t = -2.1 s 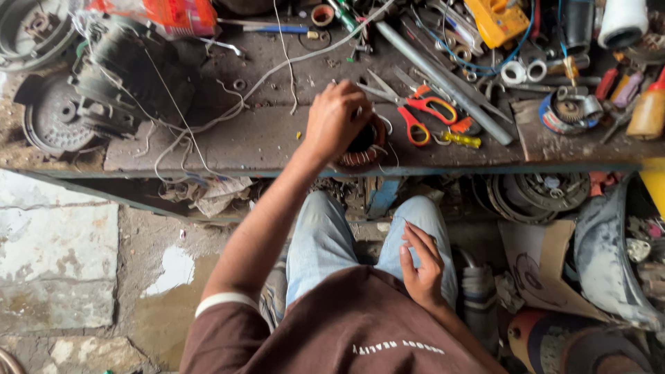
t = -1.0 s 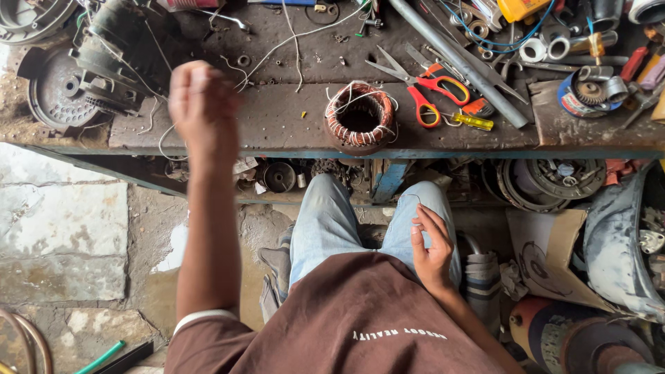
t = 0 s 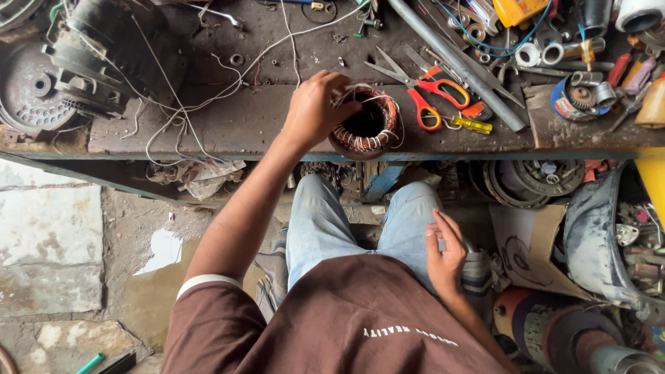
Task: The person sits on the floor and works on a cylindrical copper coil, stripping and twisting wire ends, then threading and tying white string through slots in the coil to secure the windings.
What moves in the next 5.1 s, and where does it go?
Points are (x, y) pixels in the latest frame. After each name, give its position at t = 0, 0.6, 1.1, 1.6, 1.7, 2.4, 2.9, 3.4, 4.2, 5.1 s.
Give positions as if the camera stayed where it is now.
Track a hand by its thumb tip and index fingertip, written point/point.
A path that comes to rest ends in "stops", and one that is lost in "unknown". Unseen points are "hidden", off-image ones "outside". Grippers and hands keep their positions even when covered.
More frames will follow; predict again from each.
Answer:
white lacing string: (359, 97) (351, 99) (282, 86) (201, 160) (177, 155) (309, 162) (331, 224) (310, 217) (369, 181) (360, 176)
twisted copper wire needle: hidden hidden hidden hidden outside (275, 170) hidden hidden hidden (338, 198)
left hand: (356, 106)/(350, 86) (329, 103)/(328, 100) (204, 81)/(212, 82) outside (12, 224)/(12, 213) (221, 190)/(240, 177) (209, 183)/(218, 184) (141, 194)/(143, 193) (365, 226)/(365, 214) (354, 209)/(348, 182)
right hand: (430, 231)/(434, 213) (414, 226)/(419, 209) (419, 224)/(422, 208) (426, 199)/(424, 176) (431, 179)/(423, 147) (295, 214)/(275, 189) (384, 234)/(377, 229) (413, 220)/(410, 211) (400, 221)/(385, 209) (408, 226)/(412, 209)

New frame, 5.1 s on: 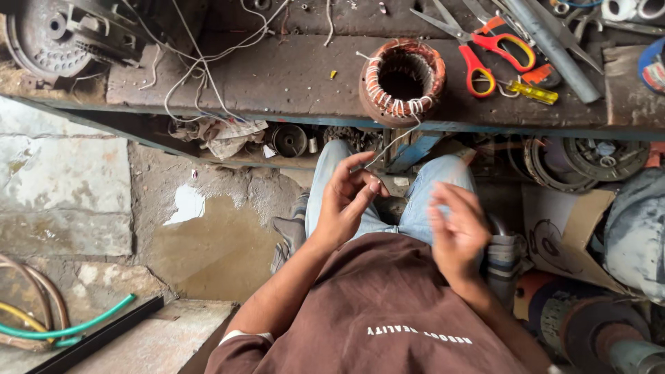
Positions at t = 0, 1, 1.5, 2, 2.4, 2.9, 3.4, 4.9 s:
white lacing string: (387, 149) (390, 149) (379, 147) (378, 147) (376, 157) (376, 156) (369, 148) (385, 142)
twisted copper wire needle: (359, 171) (391, 162) (385, 167) (379, 172) (374, 176) (363, 174) (356, 173) (408, 251)
left hand: (376, 185)/(372, 154) (382, 177)/(384, 174) (383, 198)/(398, 184) (388, 189)/(387, 187) (359, 161)/(359, 158) (347, 154)/(342, 154) (340, 167)/(334, 170) (391, 198)/(398, 186)
right hand: (433, 208)/(440, 190) (395, 197)/(388, 193) (403, 200)/(396, 199) (402, 186)/(401, 179) (388, 196)/(385, 194) (414, 184)/(411, 177) (411, 181)/(407, 175) (408, 200)/(399, 199)

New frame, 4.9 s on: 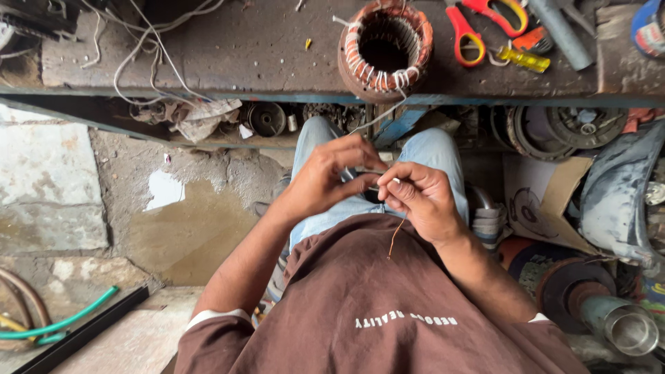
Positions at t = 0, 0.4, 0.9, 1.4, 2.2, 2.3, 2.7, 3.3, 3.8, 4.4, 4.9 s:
white lacing string: (369, 124) (351, 130) (381, 121) (372, 125) (368, 128) (368, 126) (370, 129) (375, 121) (377, 120) (392, 111) (392, 109)
twisted copper wire needle: (396, 237) (395, 248) (395, 169) (398, 161) (397, 167) (396, 165) (409, 180) hidden hidden hidden hidden
left hand: (377, 183)/(384, 170) (385, 179)/(389, 173) (390, 176)/(383, 168) (375, 167)/(379, 155) (388, 169)/(388, 167) (387, 165)/(388, 164) (387, 165)/(383, 166) (401, 156)/(400, 156) (409, 156)/(404, 158) stops
right hand: (395, 184)/(385, 184) (406, 188)/(398, 195) (408, 171)/(405, 167) (412, 165)/(403, 165) (407, 170)/(399, 168) (405, 170)/(398, 168) (413, 165)/(414, 161) (410, 159)/(413, 158) (417, 157)/(416, 163) (415, 156)/(410, 160) (416, 155)/(416, 161)

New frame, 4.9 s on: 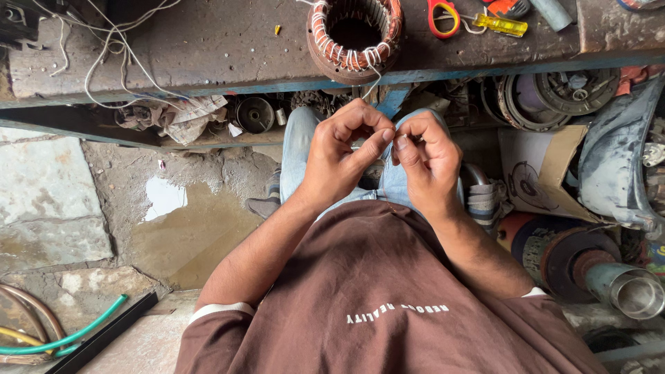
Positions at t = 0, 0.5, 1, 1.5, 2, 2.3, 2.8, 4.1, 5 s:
white lacing string: (369, 91) (369, 93) (368, 95) (375, 126) (376, 130) (380, 116) (352, 107) (358, 109) (355, 121)
twisted copper wire needle: hidden hidden hidden hidden hidden hidden (317, 128) (340, 113) (368, 129)
left hand: (390, 134)/(387, 137) (387, 136)/(383, 133) (380, 130)/(377, 123) (362, 119)/(361, 125) (315, 115)/(315, 111) (342, 137)/(343, 124) (350, 157)/(351, 141) (368, 162)/(366, 151) (372, 162)/(378, 161)
right hand: (399, 137)/(400, 144) (409, 137)/(407, 139) (385, 143)/(389, 142) (406, 129)/(406, 127) (445, 130)/(451, 113) (367, 147)/(368, 138) (364, 148)/(362, 128) (377, 162)/(370, 158) (376, 156)/(377, 151)

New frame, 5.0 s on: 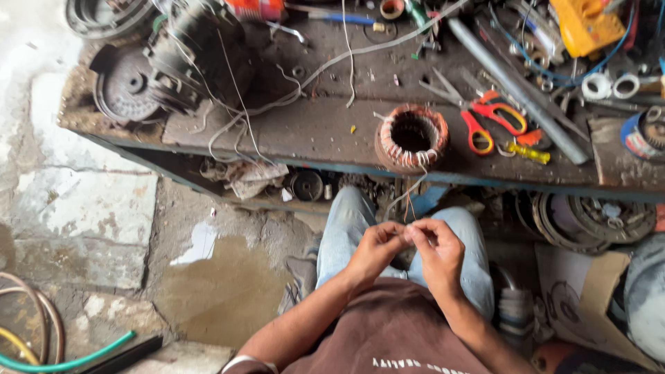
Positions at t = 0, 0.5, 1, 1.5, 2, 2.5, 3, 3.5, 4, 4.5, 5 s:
white lacing string: (400, 197) (399, 199) (399, 203) (397, 202) (398, 201) (414, 181) (424, 195) (414, 187) (381, 222) (391, 217) (386, 209)
left hand: (409, 234)/(414, 235) (404, 241)/(404, 249) (404, 249)/(405, 249) (408, 249)/(409, 253) (404, 241)/(401, 238) (422, 232)/(422, 221) (418, 213)/(417, 208) (412, 222)/(415, 212) outside outside (183, 222)/(181, 211)
right hand: (413, 229)/(414, 226) (405, 249)/(408, 247) (407, 257)/(409, 254) (422, 256)/(424, 253) (417, 249)/(416, 241) (420, 236)/(419, 229) (436, 213)/(433, 209) (430, 216)/(427, 212) (444, 226)/(444, 224) (435, 229)/(434, 227) (417, 244)/(418, 241)

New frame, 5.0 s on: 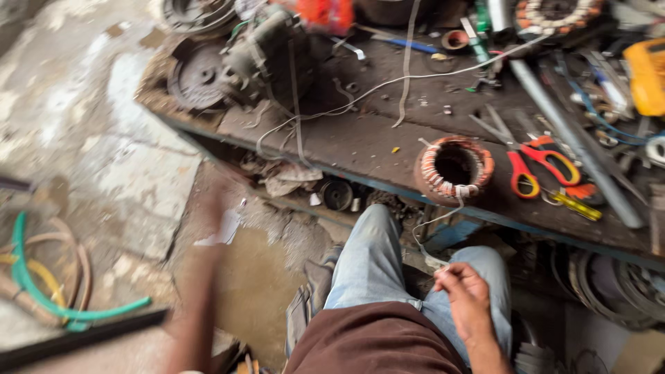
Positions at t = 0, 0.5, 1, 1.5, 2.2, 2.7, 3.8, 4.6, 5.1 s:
white lacing string: (418, 233) (446, 231) (440, 224) (442, 219) (457, 240) (443, 230) (453, 234) (451, 228) (432, 225)
twisted copper wire needle: hidden hidden hidden hidden (446, 251) hidden (450, 256) (451, 262) (452, 266)
left hand: (227, 203)/(227, 194) (442, 280)/(444, 278) (442, 268)/(441, 263) (450, 257)/(459, 244) (445, 255)/(446, 256) (441, 254)/(447, 252) (446, 259)/(443, 261) (458, 273)/(458, 260) (452, 272)/(447, 266)
right hand: (443, 275)/(444, 271) (446, 288)/(446, 284) (453, 272)/(451, 270) (467, 255)/(470, 254) (470, 253)/(474, 247) (462, 261)/(467, 256) (465, 266)/(472, 263) (460, 271)/(466, 268) (469, 275)/(473, 272)

